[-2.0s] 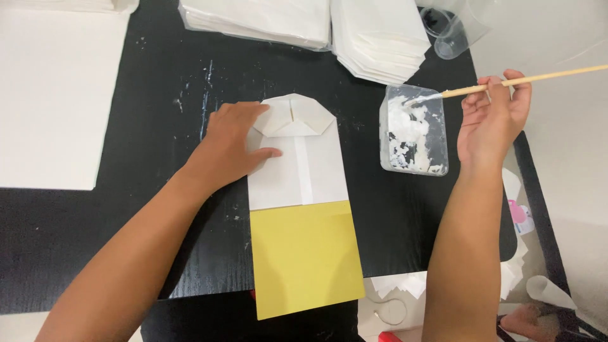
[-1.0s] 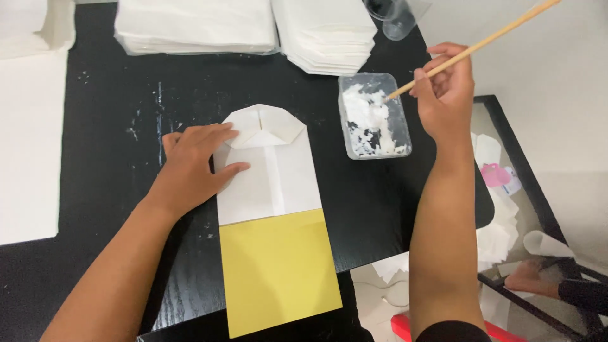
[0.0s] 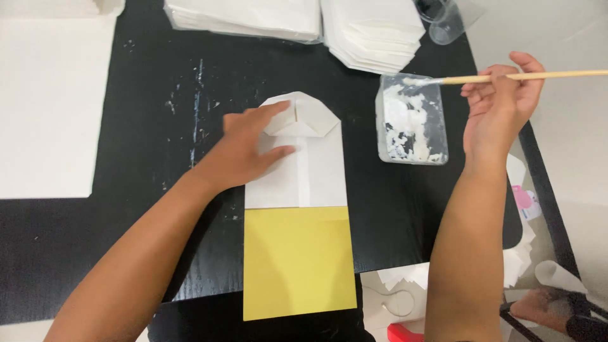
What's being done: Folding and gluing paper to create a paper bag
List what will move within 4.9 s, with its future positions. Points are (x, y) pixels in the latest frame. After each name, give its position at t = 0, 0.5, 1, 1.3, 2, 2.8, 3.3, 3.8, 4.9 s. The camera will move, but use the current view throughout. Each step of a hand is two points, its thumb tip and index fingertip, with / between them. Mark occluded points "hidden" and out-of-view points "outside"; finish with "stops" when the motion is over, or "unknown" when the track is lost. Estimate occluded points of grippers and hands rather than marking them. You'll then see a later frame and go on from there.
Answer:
wooden-handled glue brush: (508, 77) (441, 96) (398, 132) (391, 136) (391, 139) (383, 140) (393, 142) (403, 144) (405, 112)
left hand: (290, 149)/(290, 106) (298, 169)/(307, 147) (305, 188)/(307, 164) (305, 194)/(311, 169) (310, 196)/(313, 168) (314, 198)/(313, 169) (311, 198)/(312, 172) (282, 181)/(282, 178) (239, 143)/(268, 138)
right hand: (496, 72)/(513, 58) (406, 93)/(419, 92) (344, 135)/(354, 130) (336, 137)/(346, 134) (336, 137)/(346, 132) (330, 139)/(339, 135) (339, 142)/(344, 138) (344, 147)/(351, 140) (350, 129)/(364, 111)

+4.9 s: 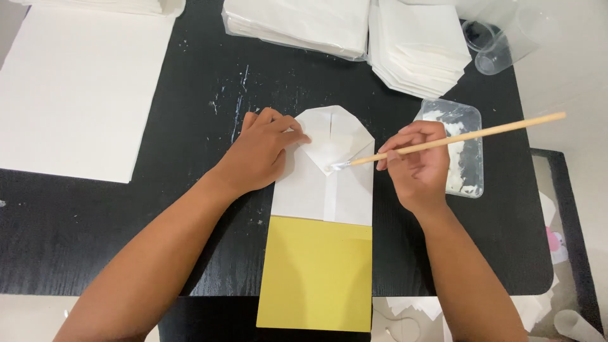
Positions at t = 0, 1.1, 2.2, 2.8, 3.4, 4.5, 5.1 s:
wooden-handled glue brush: (448, 141) (474, 136) (477, 150) (443, 160) (483, 142) (534, 101) (499, 104)
left hand: (274, 150)/(302, 148) (320, 167)/(329, 156) (319, 165)/(325, 145) (305, 161)/(307, 139) (304, 162)/(309, 140) (304, 163)/(313, 140) (306, 161)/(315, 138)
right hand: (388, 151)/(405, 134) (403, 144)/(422, 127) (404, 151)/(422, 134) (378, 164)/(388, 143) (415, 145)/(436, 127) (501, 116)/(555, 95) (473, 117)/(484, 95)

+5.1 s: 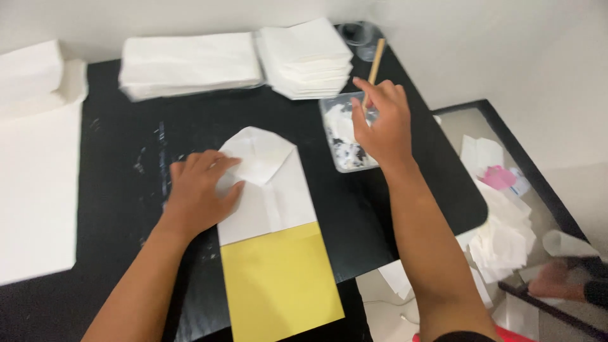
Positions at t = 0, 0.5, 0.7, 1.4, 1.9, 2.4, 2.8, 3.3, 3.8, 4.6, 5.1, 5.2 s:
wooden-handled glue brush: (371, 84) (359, 96) stops
white paper bag with yellow card insert: (269, 233) (269, 232) (269, 232) (268, 232) (268, 231) (267, 231) (258, 223) stops
left hand: (237, 186)/(237, 164) (236, 174)/(240, 159) (235, 172)/(239, 156) (233, 187)/(238, 174) (248, 182)/(242, 162) (228, 188)/(228, 180) (219, 186)/(218, 176) (237, 180)/(230, 166) (219, 175)/(213, 162) (215, 177)/(212, 163) (228, 187)/(221, 167) (229, 187)/(223, 168)
right hand: (354, 101)/(352, 82) (268, 173)/(256, 147) (267, 167)/(259, 141) (268, 168)/(269, 168) (265, 172)/(256, 162) (260, 175)/(247, 159) (248, 171)/(240, 146) (254, 171)/(251, 158) outside (268, 155)/(248, 148) (379, 62)/(382, 55) (387, 74)/(396, 74)

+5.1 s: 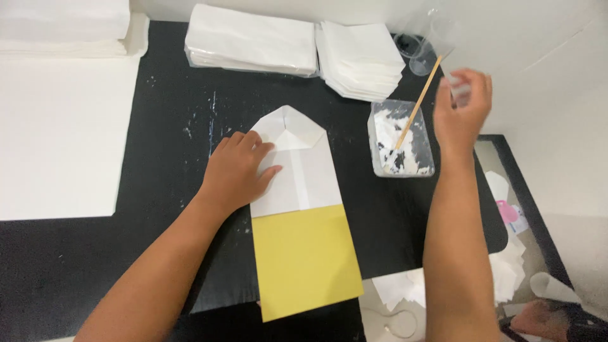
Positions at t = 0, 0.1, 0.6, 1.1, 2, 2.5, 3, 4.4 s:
wooden-handled glue brush: (417, 105) (417, 105) (432, 101) (482, 83) (494, 83) (523, 79) (498, 75) (475, 76)
right hand: (446, 80)/(451, 74) (445, 93)/(452, 95) (423, 108)/(426, 102) (454, 104)/(458, 96) (455, 106)/(457, 102) (468, 101)/(475, 99) (452, 102)/(455, 102) (435, 109)/(440, 106)

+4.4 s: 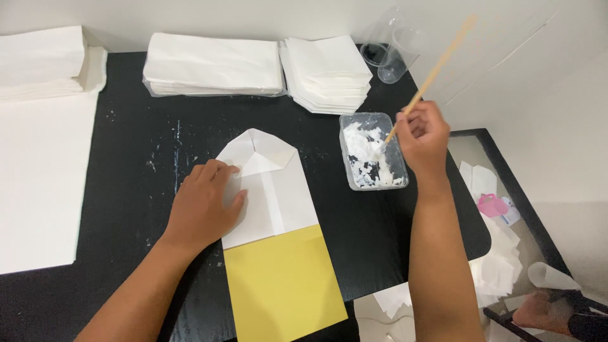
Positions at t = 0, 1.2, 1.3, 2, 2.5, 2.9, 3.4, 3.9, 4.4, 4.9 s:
wooden-handled glue brush: (427, 83) (446, 111) (440, 112) (389, 125) (324, 141) (313, 146) (311, 145) (319, 141) (323, 142) (322, 145)
white paper bag with yellow card insert: (272, 237) (272, 235) (272, 242) (275, 249) (271, 245) stops
left hand: (241, 194)/(235, 173) (236, 196)/(244, 168) (238, 201)/(248, 172) (286, 196)/(267, 156) (280, 196)/(267, 159) stops
right hand: (399, 115)/(404, 112) (426, 109)/(435, 102) (422, 112)/(429, 103) (366, 121)/(376, 120) (274, 144)/(287, 140) (268, 151)/(279, 144) (264, 154)/(274, 144) (274, 144)/(285, 138) stops

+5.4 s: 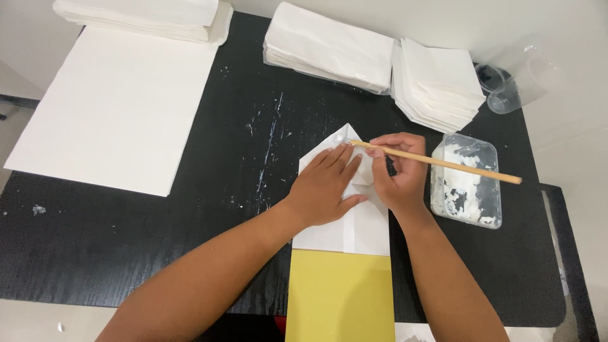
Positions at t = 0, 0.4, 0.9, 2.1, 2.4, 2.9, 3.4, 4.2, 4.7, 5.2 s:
wooden-handled glue brush: (428, 160) (431, 161) (431, 160) (443, 160) (443, 160) (440, 160) (443, 157) (452, 149) (457, 149) (435, 154)
right hand: (377, 147)/(389, 142) (381, 145)/(394, 141) (381, 144)/(395, 139) (394, 142)/(409, 137) (396, 143)/(411, 135) (391, 147)/(406, 136) (393, 148)/(405, 136) (403, 139)/(413, 127) (406, 144)/(418, 130) (389, 145)/(401, 127)

